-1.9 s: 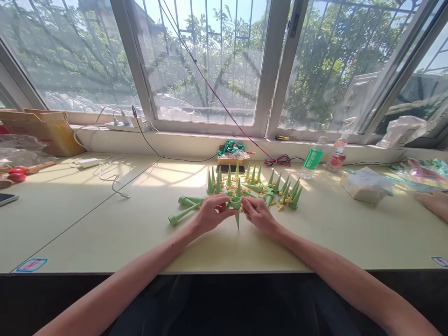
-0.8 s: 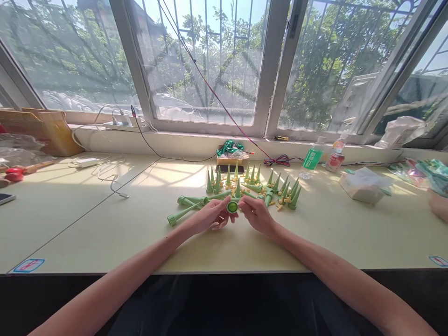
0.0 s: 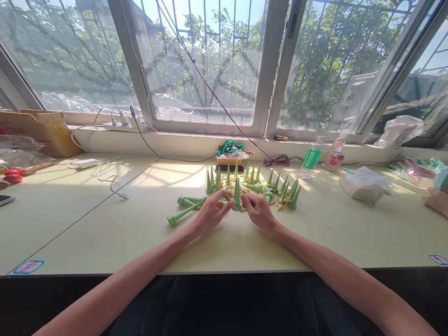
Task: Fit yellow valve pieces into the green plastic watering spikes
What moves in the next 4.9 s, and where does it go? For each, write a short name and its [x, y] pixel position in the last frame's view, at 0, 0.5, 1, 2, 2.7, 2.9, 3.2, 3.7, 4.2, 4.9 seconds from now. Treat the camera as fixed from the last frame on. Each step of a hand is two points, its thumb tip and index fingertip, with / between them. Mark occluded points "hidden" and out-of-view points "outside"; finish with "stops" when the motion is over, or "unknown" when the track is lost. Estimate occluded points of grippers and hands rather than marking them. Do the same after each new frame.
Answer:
green plastic watering spike: [237, 197] [235, 202] [236, 208] [237, 198] [234, 202] stops
yellow valve body: [242, 206] [240, 208] [241, 205] [243, 195] [239, 209] [240, 207] [237, 205] [236, 211] [237, 215] [236, 215]
left hand: [235, 202]/[233, 202] [234, 199]/[235, 224] [237, 209]/[232, 218] [231, 194]/[236, 217] [240, 215]/[240, 210] [240, 213]/[236, 212] [236, 205]/[236, 203] [237, 206]/[241, 210] [238, 207]/[241, 212] [237, 207]/[237, 215]
right hand: [242, 195]/[248, 210] [240, 200]/[250, 211] [240, 200]/[249, 213] [244, 196]/[252, 209] [239, 201]/[248, 214] [239, 200]/[249, 213] [237, 202]/[248, 213] [230, 216]/[242, 220] stops

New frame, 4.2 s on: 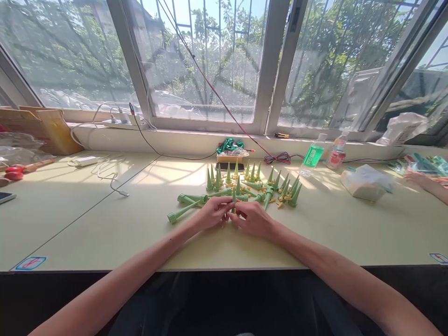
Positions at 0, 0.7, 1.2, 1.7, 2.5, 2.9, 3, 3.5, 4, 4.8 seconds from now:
yellow valve body: [237, 213] [236, 213] [236, 211] [235, 208] hidden hidden hidden hidden hidden [234, 203]
small yellow valve screw: hidden hidden hidden hidden hidden hidden hidden hidden [245, 184] [244, 198]
left hand: [238, 205]/[241, 210] [236, 204]/[237, 213] [236, 200]/[235, 210] [234, 199]/[232, 207] [235, 203]/[228, 207] [236, 205]/[230, 204] [237, 205]/[229, 205] [239, 210]/[233, 207] [236, 210]/[233, 206] [234, 210]/[236, 204]
right hand: [231, 214]/[239, 220] [231, 214]/[238, 219] [227, 216]/[241, 219] [230, 213]/[241, 217] [240, 199]/[243, 203] [242, 188]/[255, 197] [246, 181]/[256, 191] [250, 187]/[247, 187] [254, 185]/[249, 188] [246, 200]/[243, 200]

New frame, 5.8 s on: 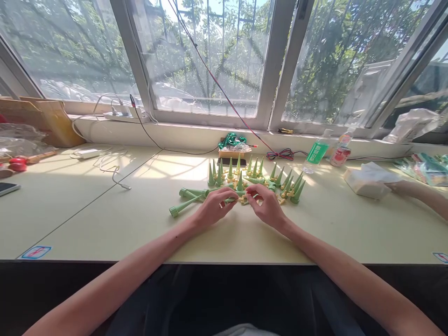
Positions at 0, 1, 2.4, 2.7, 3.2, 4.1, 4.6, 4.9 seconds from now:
small yellow valve screw: [246, 191] [245, 193] [241, 201] stops
right hand: [248, 195]/[246, 194] [247, 197]/[245, 194] [241, 203]/[240, 198] [241, 204]/[239, 200] stops

